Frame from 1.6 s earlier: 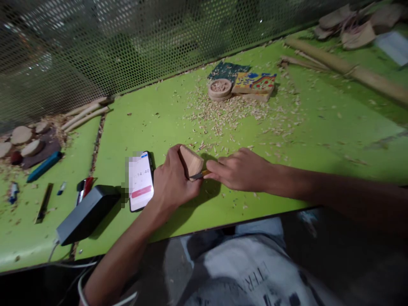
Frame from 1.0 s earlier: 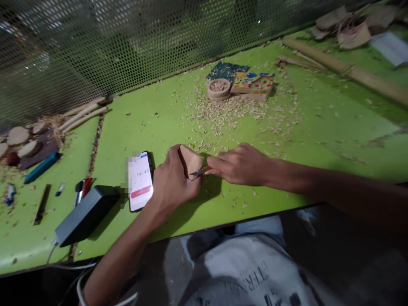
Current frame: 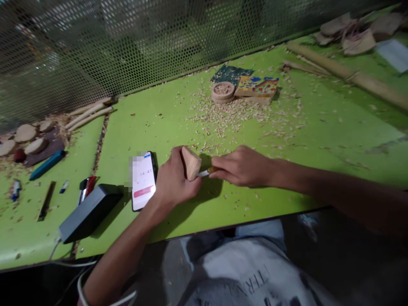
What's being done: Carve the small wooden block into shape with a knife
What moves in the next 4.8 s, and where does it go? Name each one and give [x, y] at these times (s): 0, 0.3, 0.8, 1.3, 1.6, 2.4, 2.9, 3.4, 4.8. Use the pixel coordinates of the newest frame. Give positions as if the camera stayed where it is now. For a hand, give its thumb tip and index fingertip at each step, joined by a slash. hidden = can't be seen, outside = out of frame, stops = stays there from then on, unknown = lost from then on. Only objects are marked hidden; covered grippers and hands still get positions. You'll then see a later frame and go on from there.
small pale wooden block: [191, 164] [195, 165] [195, 165] [196, 171] [198, 174] [198, 174] [198, 173] [197, 169] [198, 168]
small carving knife: [209, 172] [204, 178] [207, 167] [206, 177] [204, 184] [205, 186] [221, 133] [206, 183] [207, 183]
left hand: [198, 173]/[187, 154] [207, 175]/[192, 152] [207, 179]/[208, 156] [206, 190]/[212, 169] [207, 195]/[216, 167] [207, 189]/[209, 166] [205, 188]/[202, 166] [206, 184]/[201, 162] [206, 181]/[197, 159]
right hand: [209, 176]/[215, 169] [206, 183]/[211, 175] [207, 176]/[206, 170] [206, 181]/[206, 176] [208, 189]/[206, 177] [208, 186]/[212, 178] [223, 136]/[223, 134] [210, 184]/[212, 177] [209, 187]/[214, 178]

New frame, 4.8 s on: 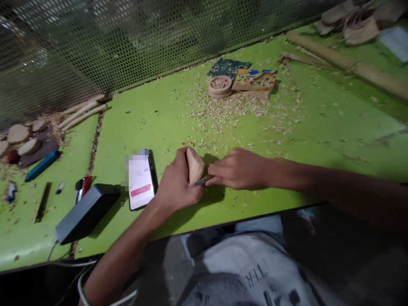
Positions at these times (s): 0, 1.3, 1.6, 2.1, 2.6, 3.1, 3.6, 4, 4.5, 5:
small pale wooden block: [195, 166] [192, 166] [195, 167] [193, 163] [200, 177] [190, 161] [191, 159] [188, 155] [186, 156] [190, 157]
small carving knife: [205, 180] [208, 157] [221, 130] [203, 177] [229, 112] [203, 171] [203, 170] [205, 162] [205, 165] [204, 171]
left hand: [203, 178]/[194, 157] [198, 179]/[193, 158] [199, 178]/[192, 153] [201, 173]/[188, 149] [200, 183]/[194, 158] [204, 169]/[183, 149] [200, 168]/[181, 145] [193, 168]/[179, 144] [195, 168]/[178, 143] [200, 168]/[180, 143]
right hand: [206, 184]/[211, 175] [213, 151]/[217, 147] [220, 134]/[222, 131] [205, 180]/[207, 169] [224, 125]/[227, 128] [204, 176]/[208, 168] [205, 173]/[208, 163] [212, 152]/[216, 148] [204, 167]/[208, 159] [205, 173]/[209, 165]

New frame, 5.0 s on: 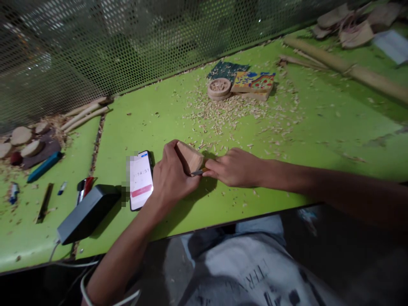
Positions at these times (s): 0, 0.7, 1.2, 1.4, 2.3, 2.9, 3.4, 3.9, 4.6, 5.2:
small pale wooden block: [190, 158] [192, 161] [188, 163] [189, 162] [195, 170] [194, 171] [198, 171] [204, 182] [193, 168] [194, 169]
small carving knife: [203, 172] [204, 170] [240, 93] [218, 124] [202, 177] [208, 158] [202, 180] [212, 141] [202, 172] [203, 173]
left hand: [199, 169]/[180, 144] [200, 169]/[186, 153] [196, 174]/[183, 154] [197, 173]/[187, 154] [202, 182]/[204, 166] [203, 187]/[207, 163] [203, 188]/[214, 163] [206, 196]/[214, 178] [200, 180]/[205, 163] [199, 181]/[203, 166]
right hand: [204, 173]/[209, 166] [205, 171]/[208, 162] [230, 104]/[234, 112] [218, 128]/[222, 131] [201, 180]/[202, 170] [208, 160]/[210, 157] [203, 181]/[206, 171] [214, 141]/[220, 143] [202, 176]/[204, 167] [203, 174]/[201, 163]

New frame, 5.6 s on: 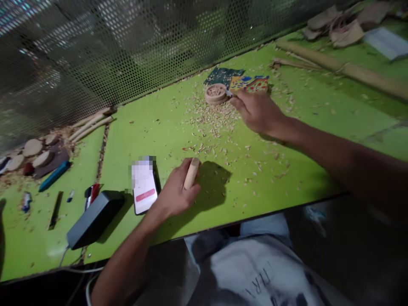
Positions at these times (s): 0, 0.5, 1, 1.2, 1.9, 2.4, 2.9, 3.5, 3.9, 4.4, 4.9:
small pale wooden block: [192, 173] [192, 170] [194, 169] [194, 169] [191, 165] [194, 166] [193, 169] [192, 165] [194, 166] [190, 167] [190, 163]
small carving knife: [232, 96] [202, 173] [201, 176] [201, 174] [207, 159] [202, 175] [207, 159] [204, 172] [203, 176] [209, 149] [205, 168]
left hand: [198, 186]/[202, 171] [199, 181]/[200, 165] [199, 177]/[197, 163] [197, 178]/[196, 165] [197, 176]/[191, 156] [206, 172]/[191, 156] [201, 181]/[194, 162] [203, 172]/[189, 156] [205, 172]/[190, 155] [195, 178]/[188, 158] [197, 171]/[185, 154]
right hand: [226, 107]/[229, 112] [202, 177]/[205, 169] [202, 176]/[204, 167] [203, 174]/[203, 164] [208, 162]/[212, 155] [203, 176]/[208, 168] [211, 151]/[217, 150] [205, 177]/[208, 168] [204, 178]/[208, 169] [215, 146]/[220, 143] [206, 169]/[209, 161]

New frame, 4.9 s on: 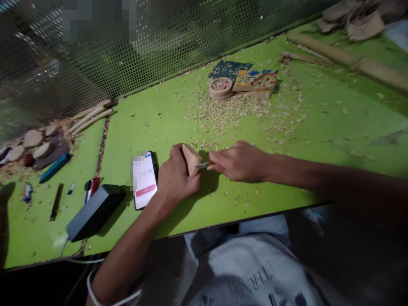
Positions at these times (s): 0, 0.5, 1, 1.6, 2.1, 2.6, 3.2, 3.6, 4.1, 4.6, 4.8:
small pale wooden block: [192, 160] [194, 159] [193, 160] [191, 161] [197, 164] [198, 169] [196, 171] [195, 163] [197, 166] [193, 161] [194, 162]
small carving knife: [207, 165] [204, 170] [204, 168] [214, 139] [205, 173] [204, 178] [231, 109] [206, 173] [205, 175] [213, 148] [205, 169]
left hand: [199, 168]/[186, 150] [200, 168]/[186, 148] [198, 168]/[188, 151] [197, 172]/[192, 152] [205, 180]/[209, 154] [205, 183]/[210, 173] [203, 188]/[211, 167] [205, 176]/[199, 155] [206, 176]/[202, 161] [198, 173]/[192, 151] [204, 170]/[194, 151]
right hand: [208, 165]/[211, 158] [205, 172]/[209, 163] [205, 170]/[209, 161] [213, 145]/[216, 140] [206, 175]/[207, 164] [205, 177]/[206, 167] [230, 114]/[233, 117] [206, 177]/[210, 170] [204, 177]/[210, 168] [215, 149]/[218, 145] [206, 174]/[210, 166]

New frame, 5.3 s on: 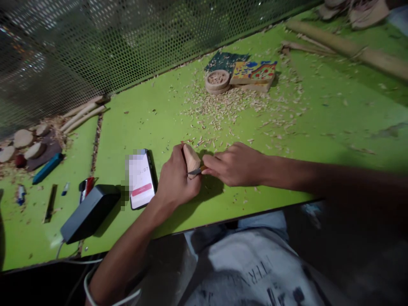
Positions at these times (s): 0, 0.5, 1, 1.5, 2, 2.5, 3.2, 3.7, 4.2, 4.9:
small pale wooden block: [191, 160] [190, 159] [193, 159] [201, 171] [190, 158] [191, 158] [182, 159] [188, 159] [189, 158] [182, 160]
small carving knife: [201, 170] [206, 161] [203, 172] [232, 99] [203, 169] [203, 170] [236, 93] [203, 164] [200, 168] [242, 79]
left hand: [200, 168]/[191, 152] [198, 167]/[187, 148] [203, 169]/[188, 148] [203, 182]/[196, 158] [201, 167]/[185, 148] [201, 167]/[182, 146] [188, 167]/[175, 147] [195, 166]/[181, 148] [198, 166]/[183, 149] [188, 169]/[180, 151]
right hand: [203, 170]/[208, 162] [207, 162]/[211, 155] [204, 174]/[209, 166] [225, 114]/[229, 117] [205, 173]/[210, 165] [205, 172]/[209, 163] [227, 110]/[233, 116] [203, 169]/[208, 162] [202, 171]/[206, 162] [231, 98]/[232, 106]

